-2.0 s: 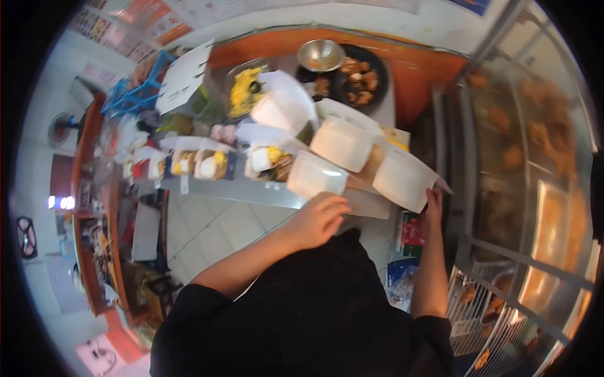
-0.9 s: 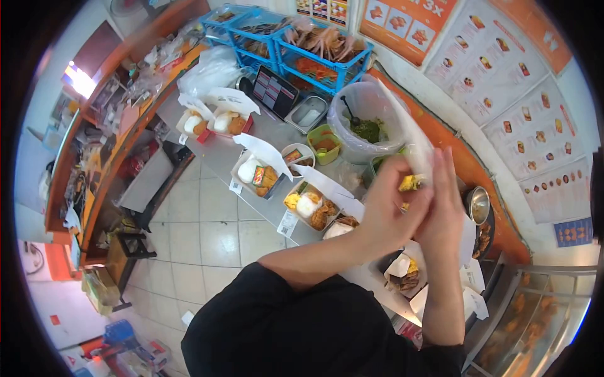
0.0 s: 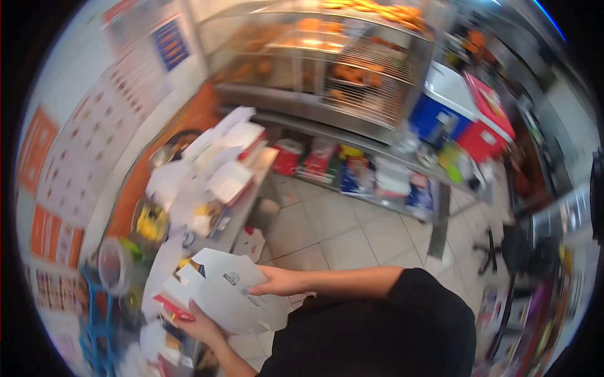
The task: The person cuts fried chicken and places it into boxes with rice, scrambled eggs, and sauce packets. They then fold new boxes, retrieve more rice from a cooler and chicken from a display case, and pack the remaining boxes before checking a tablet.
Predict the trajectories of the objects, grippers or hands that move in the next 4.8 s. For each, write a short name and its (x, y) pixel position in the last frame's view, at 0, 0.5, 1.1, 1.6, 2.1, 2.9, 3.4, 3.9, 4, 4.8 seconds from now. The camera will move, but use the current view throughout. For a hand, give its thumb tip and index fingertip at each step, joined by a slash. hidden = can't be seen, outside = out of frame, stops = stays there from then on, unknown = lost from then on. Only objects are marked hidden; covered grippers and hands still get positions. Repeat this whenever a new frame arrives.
red and white takeout box: (222, 292) (231, 370) outside outside outside outside outside (325, 227) (335, 234) (250, 130)
left hand: (183, 304)/(170, 305) (219, 368)/(213, 355) outside outside outside outside (259, 349)/(218, 368) (291, 216)/(301, 222) (321, 225)/(322, 221) (276, 164)/(277, 168)
right hand: (254, 289)/(239, 275) (227, 356)/(206, 354) (213, 375)/(205, 365) outside/(200, 375) outside (209, 376)/outside (257, 316)/(255, 328) (346, 248)/(340, 248) (347, 246)/(348, 249) (280, 136)/(278, 135)

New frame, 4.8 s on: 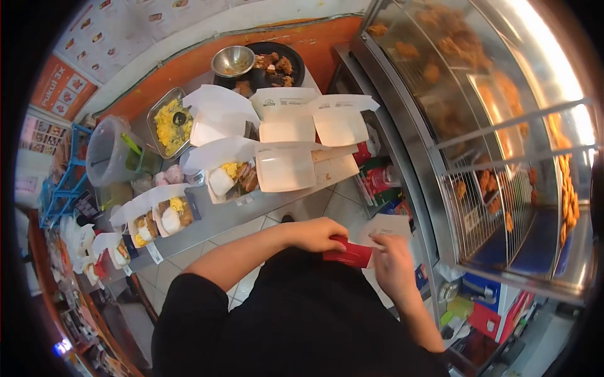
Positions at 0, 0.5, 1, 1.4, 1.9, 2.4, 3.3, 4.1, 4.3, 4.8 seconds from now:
red and white takeout box: (357, 249) (372, 204) (369, 201) (381, 196) (366, 165) (345, 159) (343, 164) stops
rice ball in printed wrapper: (160, 179) (160, 179) (160, 179) (160, 179) (160, 179) (160, 179) (160, 179) (161, 184) (149, 183) (130, 149)
rice ball in printed wrapper: (175, 174) (175, 174) (175, 174) (175, 174) (175, 174) (175, 174) (175, 174) (168, 165) (183, 165) (255, 166)
left hand: (344, 248)/(341, 245) (361, 212)/(355, 214) (368, 207)/(365, 216) (380, 202)/(377, 211) (389, 190)/(385, 167) (345, 181)/(344, 176) (167, 214)/(165, 205) (166, 177)/(167, 180) (153, 182)/(155, 185) (129, 159)/(137, 142)
right hand: (378, 244)/(378, 236) (380, 205)/(381, 197) (374, 200)/(374, 194) (387, 191)/(386, 187) (381, 161)/(378, 151) (362, 157)/(362, 156) (368, 195)/(365, 198) (171, 176)/(174, 167) (164, 174)/(166, 164) (253, 185)/(272, 170)

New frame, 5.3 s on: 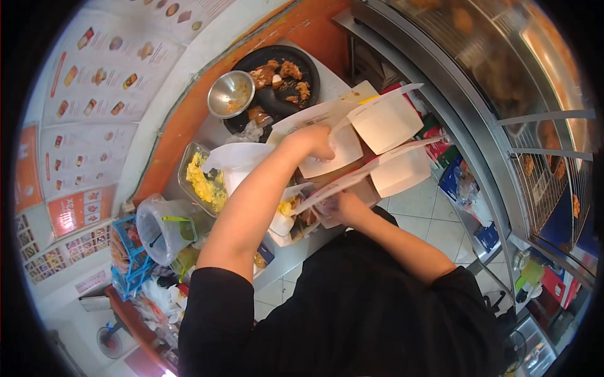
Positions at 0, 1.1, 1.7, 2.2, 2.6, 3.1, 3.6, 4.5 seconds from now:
white wrapped rice ball: hidden hidden (573, 185) (580, 195) (557, 289) (532, 317) (438, 322) hidden
white wrapped rice ball: hidden hidden (566, 210) (566, 210) (566, 210) (557, 247) (536, 299) (431, 178)
left hand: (330, 151)/(326, 132) (481, 250)/(479, 244) (552, 271)/(549, 265) (570, 278)/(570, 276) (556, 302)/(559, 283) (533, 325)/(537, 305) (438, 336)/(441, 310) (449, 202)/(423, 160)

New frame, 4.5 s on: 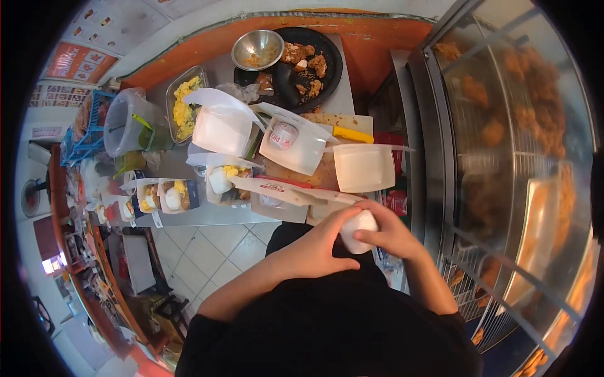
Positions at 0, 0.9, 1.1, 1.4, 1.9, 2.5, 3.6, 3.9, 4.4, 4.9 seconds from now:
red and white takeout box: (364, 167) (346, 161) (350, 157) stops
red and white takeout box: (280, 202) (278, 202) (279, 203) (280, 212) (272, 205) (266, 206) stops
white wrapped rice ball: (359, 231) (337, 164) stops
small clear plastic bag: (241, 92) (241, 92) (241, 92) (241, 92) hidden hidden (350, 268) (440, 307) (482, 290) (395, 269)
left hand: (358, 260)/(360, 214) (312, 214)/(307, 202) (305, 225)/(303, 213) (295, 230)/(294, 228) (287, 224)/(286, 220) (142, 164)/(144, 160) (256, 278)/(268, 274) (283, 274)/(294, 269) (338, 281)/(343, 273) (310, 245)/(319, 232)
right hand: (354, 232)/(352, 208) (374, 158)/(376, 147) (386, 224)/(396, 212) (370, 223)/(375, 212) (359, 205)/(366, 199) (370, 268)/(371, 265) (353, 282)/(351, 276) (437, 321)/(448, 321) (479, 297)/(490, 296) (399, 287)/(394, 275)

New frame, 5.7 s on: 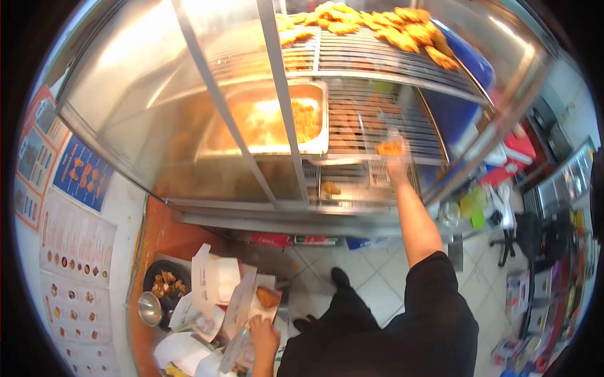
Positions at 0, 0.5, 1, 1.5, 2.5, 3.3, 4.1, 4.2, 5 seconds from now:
red and white takeout box: (201, 318) (201, 318) (201, 318) (201, 318) (201, 318) (196, 318) hidden hidden (182, 317)
fried chicken piece: hidden hidden hidden hidden hidden (380, 189) (226, 277) stops
small clear plastic bag: (394, 146) (401, 149) (408, 152) (256, 332) hidden (367, 170) (277, 220) (392, 172) (292, 241)
left hand: (272, 325)/(269, 320) (276, 327)/(266, 319) (263, 357)/(252, 354) (260, 365)/(249, 356) (267, 363)/(252, 356) (184, 284)/(176, 277) (196, 296)/(188, 287) (196, 295)/(187, 284) (174, 346)/(168, 345)
right hand: (391, 143)/(393, 132) (363, 102)/(364, 93) (410, 132)/(399, 129) (251, 336)/(257, 337) (370, 60)/(374, 61) (359, 172)/(359, 163) (267, 213)/(269, 211) (384, 154)/(384, 150) (390, 58)/(393, 59)

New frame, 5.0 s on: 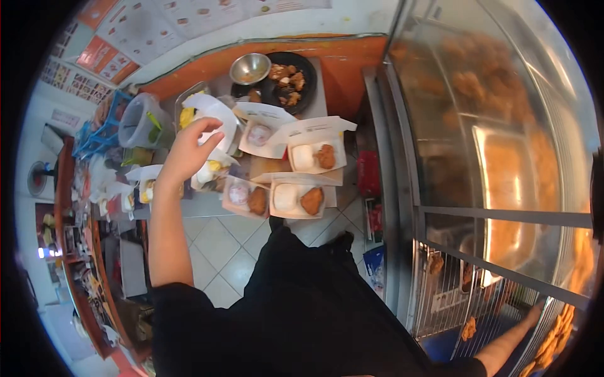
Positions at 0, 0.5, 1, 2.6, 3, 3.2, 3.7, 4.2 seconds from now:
red and white takeout box: (264, 134) (256, 131) (258, 135) (250, 143) (250, 143) hidden hidden hidden
fried chicken piece: hidden (340, 240) (268, 131) (267, 147) (267, 147) hidden hidden hidden
small clear plastic bag: (405, 296) (341, 226) (258, 138) hidden hidden hidden hidden hidden
left hand: (221, 134)/(218, 124) (253, 104)/(262, 87) (244, 113)/(254, 110) (213, 252)/(215, 248) (116, 258)/(125, 248) (99, 281)/(102, 271) (69, 255)/(71, 253) (104, 155)/(106, 150)
right hand: (542, 295)/(541, 298) (322, 258)/(341, 228) (262, 148)/(258, 142) (518, 329)/(531, 320) (145, 277)/(137, 261) (123, 262)/(126, 269) (120, 255)/(121, 254) (90, 217)/(95, 213)

